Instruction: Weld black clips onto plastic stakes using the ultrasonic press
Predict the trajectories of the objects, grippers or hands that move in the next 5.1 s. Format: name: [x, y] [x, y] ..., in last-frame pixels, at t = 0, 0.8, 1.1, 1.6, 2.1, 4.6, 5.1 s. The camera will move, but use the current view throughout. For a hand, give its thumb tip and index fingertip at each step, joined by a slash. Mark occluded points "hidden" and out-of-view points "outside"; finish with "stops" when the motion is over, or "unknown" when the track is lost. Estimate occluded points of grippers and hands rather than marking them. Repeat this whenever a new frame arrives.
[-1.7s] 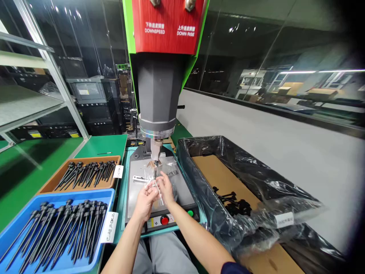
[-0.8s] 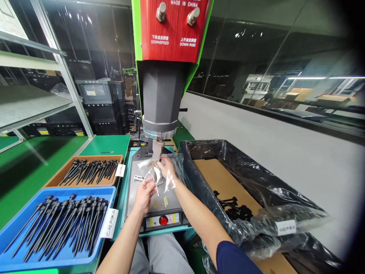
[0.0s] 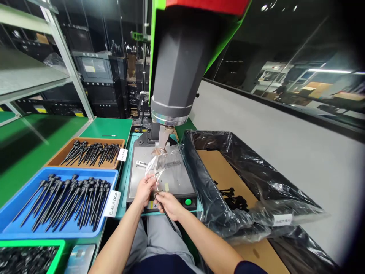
black plastic stake: [166, 213] [149, 205] [147, 205] [136, 211] [135, 210] hidden hidden
small black clip: hidden hidden hidden hidden hidden outside [58, 238]
left hand: [157, 178]/[155, 175] [150, 209]/[147, 198] [147, 209]/[145, 199] [129, 198]/[131, 194] [133, 203]/[133, 200] outside [55, 242]/[58, 240]
right hand: [156, 194]/[156, 197] [147, 208]/[147, 194] [145, 210]/[144, 195] [138, 225]/[138, 223] [136, 226]/[140, 221] unknown

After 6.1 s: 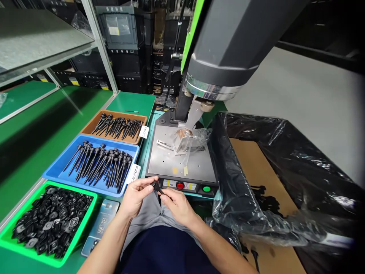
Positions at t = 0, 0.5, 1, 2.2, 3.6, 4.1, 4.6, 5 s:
clear plastic film: [191, 142] [191, 142] [191, 142] [191, 142] [192, 150] stops
black plastic stake: [159, 192] [160, 191] [161, 189] [179, 188] [184, 163] [189, 148] [188, 141] [189, 141]
small black clip: [155, 184] [158, 183] [159, 184] [178, 186] [182, 147] [189, 132] stops
left hand: [152, 187]/[153, 179] [155, 185]/[154, 179] [155, 182]/[157, 177] [180, 192]/[181, 184] [185, 147]/[187, 148] [187, 146]/[190, 148] stops

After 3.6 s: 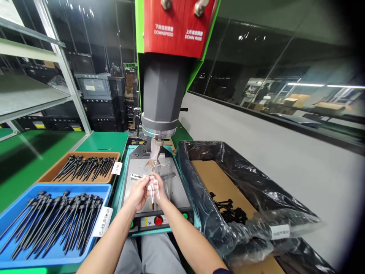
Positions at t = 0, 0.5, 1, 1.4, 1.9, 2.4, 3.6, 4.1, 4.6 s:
black plastic stake: [153, 192] [158, 177] [157, 171] [157, 170] [156, 171] [155, 168] stops
small black clip: [152, 177] [157, 163] stops
left hand: [152, 176]/[155, 178] [155, 175]/[158, 177] [156, 175]/[159, 176] [157, 175]/[160, 177] [155, 177]/[158, 178] [153, 177]/[156, 178] [153, 180]/[153, 180] [147, 164]/[148, 166] [145, 158]/[144, 157]
right hand: [150, 177]/[147, 176] [157, 165]/[156, 161] [157, 162]/[154, 160] [154, 162]/[154, 160] [154, 165]/[156, 159] [161, 157]/[163, 152] [163, 197]/[163, 180] [170, 180]/[164, 181] [170, 179]/[163, 179]

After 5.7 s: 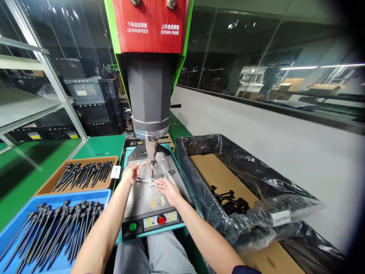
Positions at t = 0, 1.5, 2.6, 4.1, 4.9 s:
right hand: [164, 176]/[158, 181] [179, 191]/[175, 193] [185, 200]/[182, 199] [189, 213]/[195, 199] [187, 213]/[196, 200]

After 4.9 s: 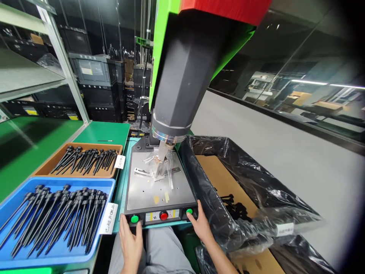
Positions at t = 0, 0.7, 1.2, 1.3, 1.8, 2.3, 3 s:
black plastic stake: [157, 167] [157, 167] [157, 167] [157, 167] [162, 166] [161, 166] [162, 242]
small black clip: hidden [160, 158] [160, 158] [160, 158] [161, 158] [159, 177] [154, 215]
left hand: [138, 222]/[124, 213] [152, 177]/[145, 172] [162, 176]/[157, 169] [163, 176]/[158, 168] [164, 170]/[151, 158] [160, 167]/[148, 158] [152, 179]/[142, 172]
right hand: [190, 211]/[198, 200] [169, 207]/[166, 205] [153, 194]/[150, 188] [153, 187]/[149, 182] [164, 161]/[164, 155] [163, 161]/[163, 156] [157, 211]/[154, 212]

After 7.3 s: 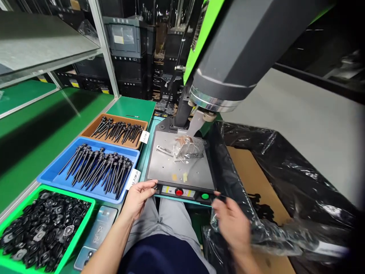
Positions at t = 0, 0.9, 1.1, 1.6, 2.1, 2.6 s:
black plastic stake: [220, 198] [162, 202] [163, 200] [166, 199] stops
small black clip: [156, 186] [162, 193] [162, 192] [164, 192] stops
left hand: [155, 190]/[153, 185] [160, 196]/[160, 193] [160, 195]/[161, 193] stops
right hand: [214, 200]/[211, 197] [165, 199]/[162, 202] [166, 198]/[161, 195] [166, 198]/[162, 196] [167, 198]/[164, 199] [168, 199]/[165, 200]

